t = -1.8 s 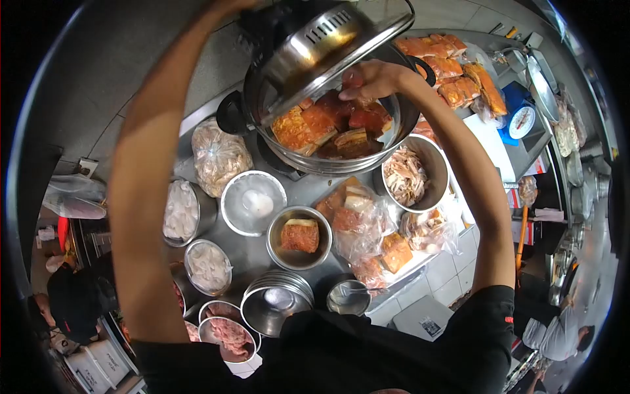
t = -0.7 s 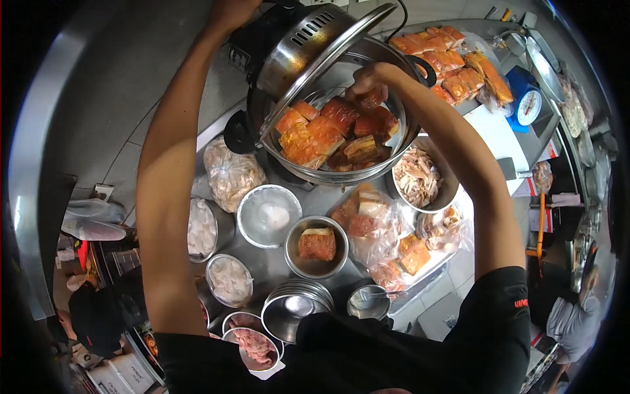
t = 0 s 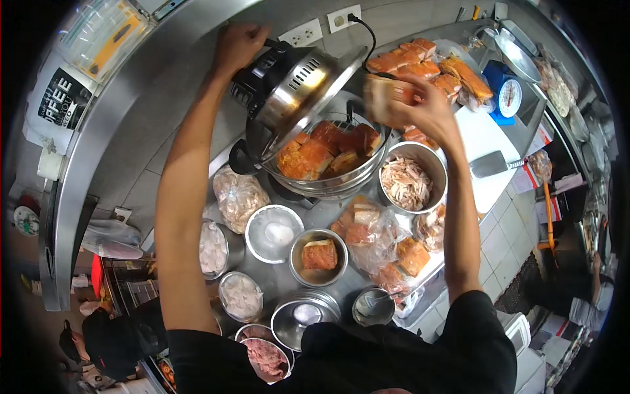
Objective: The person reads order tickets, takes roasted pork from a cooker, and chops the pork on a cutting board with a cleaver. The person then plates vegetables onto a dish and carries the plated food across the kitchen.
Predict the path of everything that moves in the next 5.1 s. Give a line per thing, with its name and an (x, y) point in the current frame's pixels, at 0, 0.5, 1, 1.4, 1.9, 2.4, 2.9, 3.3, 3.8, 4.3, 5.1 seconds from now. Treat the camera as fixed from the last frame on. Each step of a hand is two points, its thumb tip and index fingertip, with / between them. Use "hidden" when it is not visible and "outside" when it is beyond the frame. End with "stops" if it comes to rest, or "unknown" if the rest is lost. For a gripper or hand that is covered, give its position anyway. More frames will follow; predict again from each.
steel and glass cooker lid: (293, 89) (313, 115) (333, 141) (330, 126) stops
thick roasted pork chunk: (388, 100) (442, 246) (426, 270) (415, 274) (447, 335) outside outside outside outside stops
small steel bowl: (318, 258) (318, 258) (318, 258) (321, 256) (316, 260) (311, 278) outside outside outside outside outside
square roasted pork piece: (319, 255) (319, 255) (319, 255) (320, 253) (314, 257) (309, 276) outside outside outside outside outside
left hand: (270, 24)/(255, 38) (371, 61)/(336, 56) (379, 128)/(358, 108) (302, 244)/(297, 234) (287, 241)/(285, 236) (348, 259)/(345, 246) outside outside outside outside outside
right hand: (394, 101)/(399, 79) (449, 257)/(453, 235) (434, 285)/(437, 255) (416, 296)/(434, 264) (437, 352)/(462, 332) outside outside outside outside outside outside

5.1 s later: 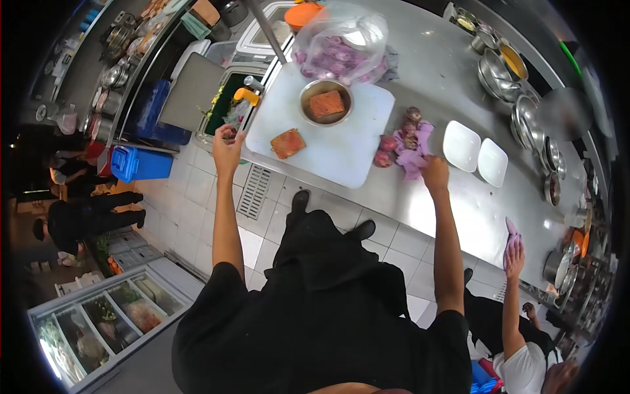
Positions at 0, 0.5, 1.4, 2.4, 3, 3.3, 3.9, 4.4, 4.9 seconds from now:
thick roasted pork chunk: (287, 143) (286, 145) (283, 119) stops
steel cleaver: (253, 83) (253, 83) (249, 75) (211, 86) (291, 111) (280, 111) (277, 103) (270, 106) (272, 87)
left hand: (246, 130)/(233, 123) (247, 104)/(247, 92) (260, 84)/(259, 81) (214, 92)/(224, 80) (266, 126)/(271, 95) (271, 129)/(272, 102) (271, 118)/(279, 103) stops
right hand: (425, 165)/(426, 156) (274, 148)/(292, 120) (373, 160)/(382, 157) (311, 125)/(318, 125) (290, 135)/(297, 132) (281, 140)/(290, 138) (270, 137)/(279, 129) (261, 146)/(273, 132) (269, 116)/(280, 107)

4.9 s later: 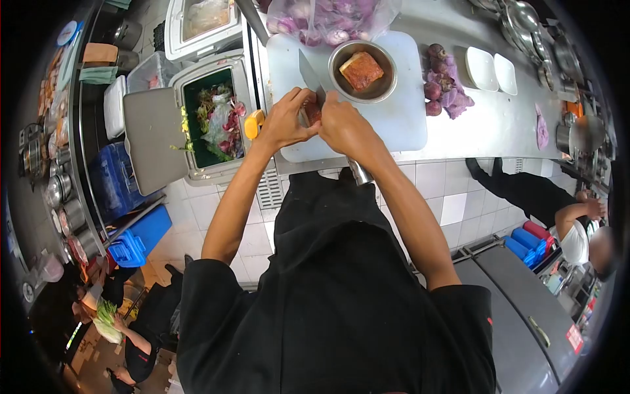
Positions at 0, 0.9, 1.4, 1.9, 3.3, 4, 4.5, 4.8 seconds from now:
steel cleaver: (313, 82) (318, 88) (314, 88) (317, 87) (331, 121) (330, 119) (320, 104) (319, 104)
left hand: (320, 120)/(315, 99) (319, 134)/(310, 106) (314, 131)/(307, 106) (315, 131)/(310, 107) (308, 128)/(300, 106) stops
right hand: (328, 120)/(334, 103) (330, 135)/(340, 95) (334, 135)/(342, 93) (335, 137)/(343, 94) (349, 161)/(353, 143) (344, 154)/(348, 140) (336, 147)/(341, 124) (333, 142)/(342, 125)

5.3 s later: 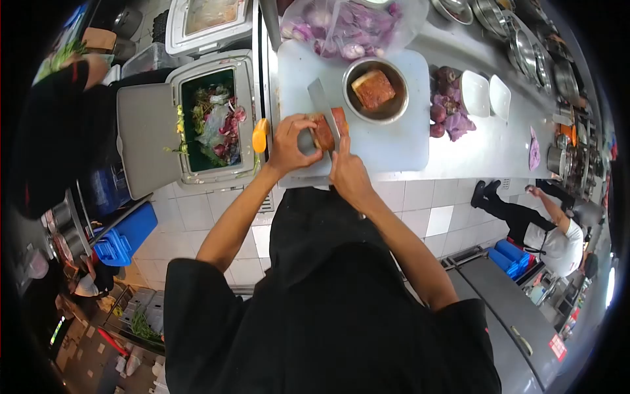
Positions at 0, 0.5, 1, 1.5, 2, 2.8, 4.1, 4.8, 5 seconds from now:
thick roasted pork chunk: (329, 129) (336, 127) (336, 127) (339, 124) (381, 90) (474, 144) (524, 145) stops
small steel bowl: (375, 90) (375, 90) (375, 90) (375, 90) (375, 90) (464, 144) (511, 143) stops
square roasted pork piece: (373, 90) (373, 90) (373, 90) (373, 90) (412, 115) (460, 153) (519, 149) stops
cut slice of roasted pork: hidden (313, 129) (308, 131) (308, 130) (332, 130) (339, 122) stops
steel cleaver: (325, 113) (363, 179) (425, 99) (425, 103) (425, 103) (425, 103) (425, 103) hidden hidden
large steel mixing bowl: hidden hidden hidden hidden hidden (569, 112) (538, 83) (538, 113) (538, 113)
purple cloth: (534, 152) (534, 152) (534, 152) (534, 152) (534, 152) (534, 152) (534, 152) (533, 150) (550, 163)
left hand: (318, 143)/(313, 122) (319, 145)/(306, 117) (318, 147)/(301, 118) (319, 145)/(302, 112) (354, 102)/(344, 75) (458, 147)/(453, 124) (525, 74)/(514, 71) (545, 165)/(544, 158) (545, 173)/(548, 164)
right hand: (332, 151)/(342, 135) (386, 210)/(394, 195) (409, 135)/(420, 121) (331, 128)/(351, 117) (387, 105)/(396, 88) (496, 196)/(495, 186) (540, 132)/(535, 126) (531, 158)/(535, 153) (553, 155)/(555, 153)

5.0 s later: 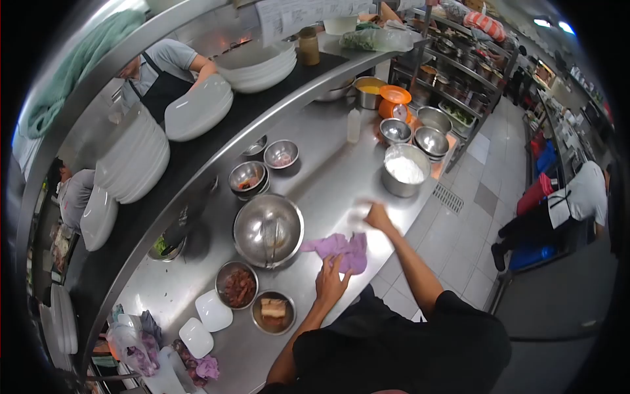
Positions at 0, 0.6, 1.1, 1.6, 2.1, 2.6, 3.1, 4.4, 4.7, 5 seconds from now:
handful of green beans: hidden hidden hidden hidden hidden (372, 29) (414, 33) (267, 322) (263, 323) (269, 321)
single green bean: hidden hidden hidden hidden hidden hidden hidden (261, 311) (265, 298) (307, 264)
left hand: (351, 269)/(342, 255) (372, 198)/(367, 184) (390, 51)/(380, 20) (382, 53)/(368, 30) (385, 54)/(366, 34) (367, 31)/(355, 36) (363, 37)/(352, 38) (262, 325)/(257, 321) (264, 323)/(257, 320) (263, 330)/(255, 326)
right hand: (355, 214)/(357, 203) (377, 45)/(375, 35) (377, 51)/(370, 45) (374, 48)/(368, 41) (376, 50)/(374, 44) (372, 28)/(371, 23) (414, 27)/(408, 24) (260, 318)/(254, 317) (259, 304)/(256, 299) (307, 261)/(304, 264)

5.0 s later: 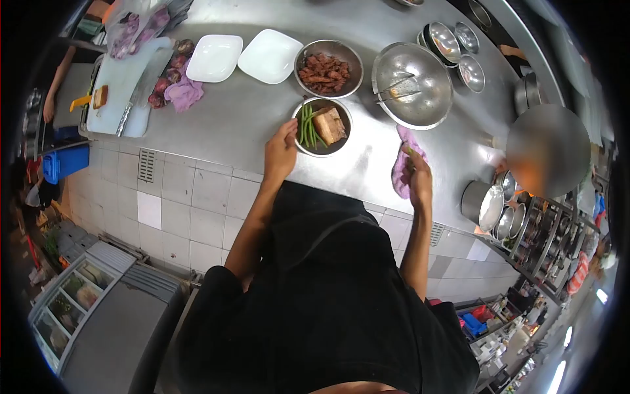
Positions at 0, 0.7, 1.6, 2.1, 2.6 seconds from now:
thick roasted pork chunk: (330, 125) (330, 125) (303, 127) outside outside
small steel bowl: (322, 127) (312, 125) (294, 129) outside outside
handful of green beans: (309, 128) (309, 128) (286, 139) (210, 5) outside
single green bean: (408, 151) (578, 216) hidden hidden hidden
left hand: (297, 131)/(294, 118) (287, 126)/(279, 120) (271, 147)/(265, 146) (209, 11)/(203, 14) outside
right hand: (413, 152)/(404, 146) (578, 221)/(578, 218) (569, 206)/(568, 204) (332, 147)/(331, 141) (310, 113)/(312, 108)

